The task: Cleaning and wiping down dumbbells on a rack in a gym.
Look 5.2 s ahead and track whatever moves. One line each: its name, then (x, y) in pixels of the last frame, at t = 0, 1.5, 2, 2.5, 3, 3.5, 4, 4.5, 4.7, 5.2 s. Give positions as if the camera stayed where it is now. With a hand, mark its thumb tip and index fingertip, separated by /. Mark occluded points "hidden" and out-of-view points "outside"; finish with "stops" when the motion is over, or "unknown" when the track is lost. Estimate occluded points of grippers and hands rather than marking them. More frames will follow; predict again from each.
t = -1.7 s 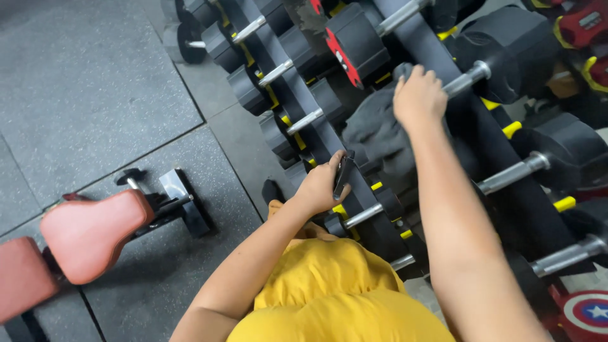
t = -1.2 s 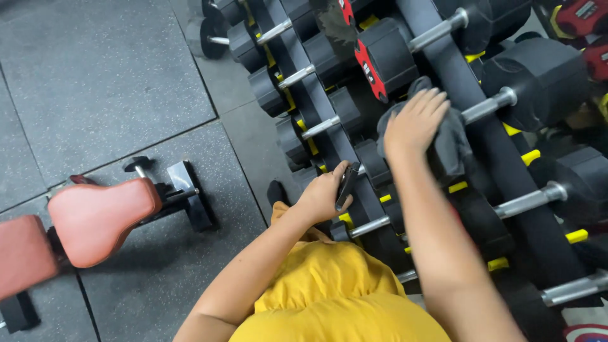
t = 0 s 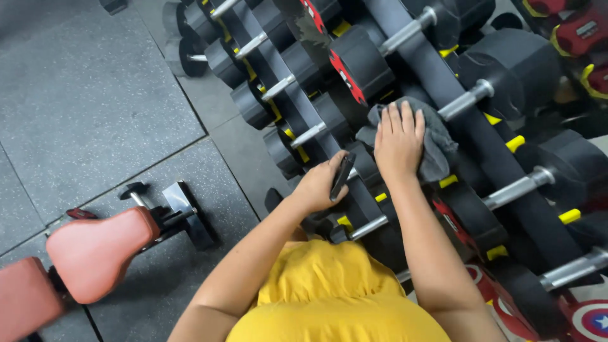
dark gray cleaning cloth: (426, 141) (404, 106) (405, 139) (393, 154) (384, 161) (385, 162) (397, 159) (399, 147) (393, 157) (398, 150)
black spray bottle: (341, 178) (368, 142) (362, 153) (356, 158) (352, 157) (355, 158) (359, 155) (359, 157) (358, 156) (360, 152)
left hand: (344, 189)/(346, 151) (360, 161)/(381, 115) (350, 168)/(375, 126) (342, 173)/(368, 129) (340, 171)/(368, 128) (345, 172)/(373, 130) (351, 171)/(374, 130) (348, 172)/(373, 130) (351, 169)/(376, 129) (354, 168)/(377, 128)
right hand: (381, 126)/(388, 111) (399, 112)/(416, 103) (388, 151)/(408, 133) (401, 150)/(404, 148) (388, 163)/(389, 165) (366, 172)/(388, 153) (364, 167)/(384, 144) (382, 152)/(397, 128) (366, 165)/(386, 147) (361, 163)/(385, 138)

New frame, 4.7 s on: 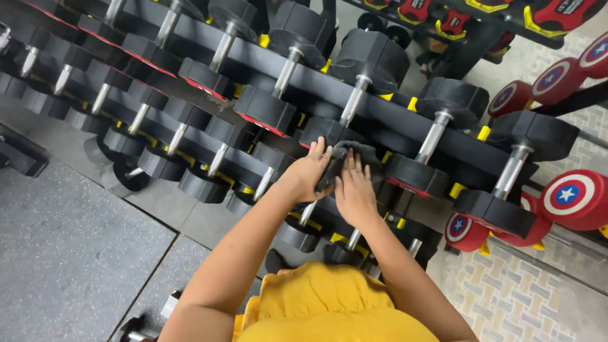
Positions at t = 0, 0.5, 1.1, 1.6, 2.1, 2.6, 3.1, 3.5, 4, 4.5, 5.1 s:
dark gray cleaning cloth: (355, 161) (355, 154) (356, 160) (358, 156) (361, 158) (350, 152) (354, 154) (359, 154) (356, 174) (355, 174) (356, 179)
black spray bottle: (328, 176) (327, 171) (324, 177) (319, 181) (319, 181) (318, 184) (315, 188) (320, 179) (329, 173) (331, 171) (331, 167)
left hand: (328, 189)/(329, 148) (330, 187)/(329, 146) (329, 188)/(331, 146) (329, 189)/(335, 151) (327, 189)/(334, 151) (326, 191)/(335, 151) (326, 191)/(335, 149) (329, 189)/(338, 148) (329, 188)/(342, 145) (330, 184)/(344, 140) (334, 180)/(346, 137)
right hand: (338, 179)/(345, 156) (334, 180)/(340, 150) (335, 187)/(344, 154) (335, 178)/(343, 147) (336, 174)/(348, 143) (342, 157)/(354, 120) (350, 159)/(375, 142) (340, 161)/(364, 145) (386, 143)/(379, 143) (382, 144)/(372, 143) (379, 159)/(370, 166)

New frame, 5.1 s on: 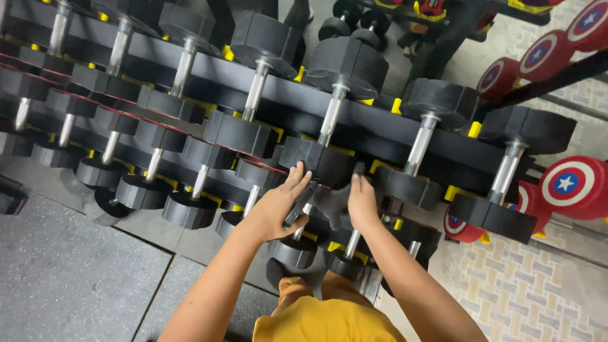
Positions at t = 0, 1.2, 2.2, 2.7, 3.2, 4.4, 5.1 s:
dark gray cleaning cloth: (334, 199) (371, 161) (330, 55) (341, 49) (357, 38) (340, 50) (346, 65)
black spray bottle: (297, 207) (331, 211) (317, 190) (315, 190) (319, 186) (318, 195) (315, 197)
left hand: (304, 219)/(309, 171) (350, 201)/(341, 167) (332, 187)/(333, 151) (328, 181)/(330, 145) (336, 179)/(336, 141) (335, 183)/(335, 148) (332, 187)/(332, 151)
right hand: (355, 176)/(348, 182) (389, 130)/(370, 124) (308, 36)/(308, 29) (312, 70)/(307, 45) (293, 42)/(307, 16) (316, 60)/(326, 23) (335, 88)/(355, 56)

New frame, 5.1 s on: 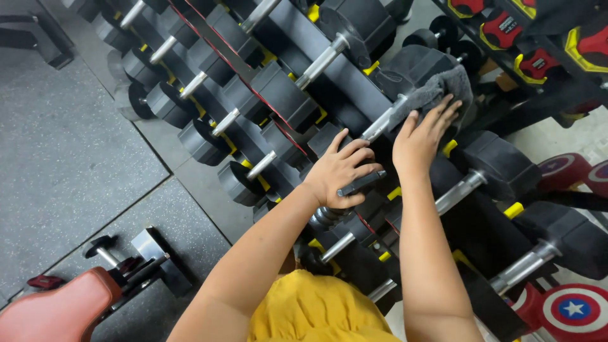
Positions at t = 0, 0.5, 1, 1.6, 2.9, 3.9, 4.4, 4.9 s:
dark gray cleaning cloth: (439, 98) (441, 97) (442, 100) (439, 118) (462, 84) (432, 84) (449, 89) (439, 75)
black spray bottle: (340, 201) (340, 202) (342, 205) (344, 212) (348, 218) (340, 215) stops
left hand: (361, 201)/(380, 168) (361, 201)/(382, 169) (365, 200)/(384, 169) (368, 208)/(387, 176) (375, 212)/(391, 180) (369, 210)/(384, 179) stops
right hand: (415, 113)/(453, 94) (443, 75)/(484, 83) (425, 100)/(468, 96) (479, 89)/(459, 94) (400, 62)/(406, 60) (401, 82)/(403, 69) (378, 76)/(395, 69) (415, 106)/(421, 85)

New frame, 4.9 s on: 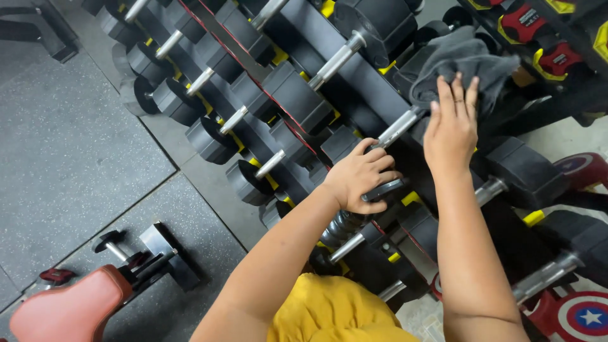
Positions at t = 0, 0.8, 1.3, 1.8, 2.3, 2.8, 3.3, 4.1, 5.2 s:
dark gray cleaning cloth: (461, 71) (444, 93) (475, 94) (459, 111) (466, 128) (467, 131) (472, 116) (476, 94) (452, 92)
right hand: (433, 104)/(441, 82) (466, 47)/(468, 41) (424, 92)/(475, 75) (491, 76)/(512, 64) (471, 116)/(449, 124) (442, 129)/(451, 125) (436, 126)/(450, 118) (447, 85)/(456, 96) (431, 70)/(445, 71)

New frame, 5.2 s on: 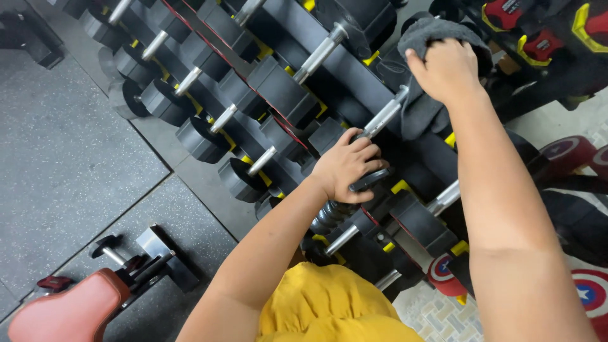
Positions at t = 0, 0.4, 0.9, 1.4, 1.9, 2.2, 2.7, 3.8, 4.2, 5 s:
dark gray cleaning cloth: (432, 76) (415, 74) (430, 68) (428, 71) (460, 90) (526, 170) (395, 128) (391, 117) (395, 157) (298, 149)
black spray bottle: (340, 205) (341, 204) (343, 205) (343, 202) (343, 208) (342, 208) (357, 195) (359, 197) (361, 205) (252, 190)
left hand: (370, 197)/(385, 164) (371, 195)/(386, 163) (369, 199)/(387, 166) (372, 195)/(389, 163) (373, 200)/(392, 168) (371, 203)/(391, 171) (363, 205)/(387, 161) (366, 205)/(393, 164) (375, 211)/(400, 176) (250, 162)/(237, 137)
right hand: (409, 54)/(424, 56) (389, 41)/(410, 48) (382, 56)/(398, 56) (410, 69)/(427, 45) (500, 99)/(497, 88) outside (389, 138)/(382, 129) (387, 134)/(383, 124) (400, 167)/(400, 162) (388, 144)/(381, 139)

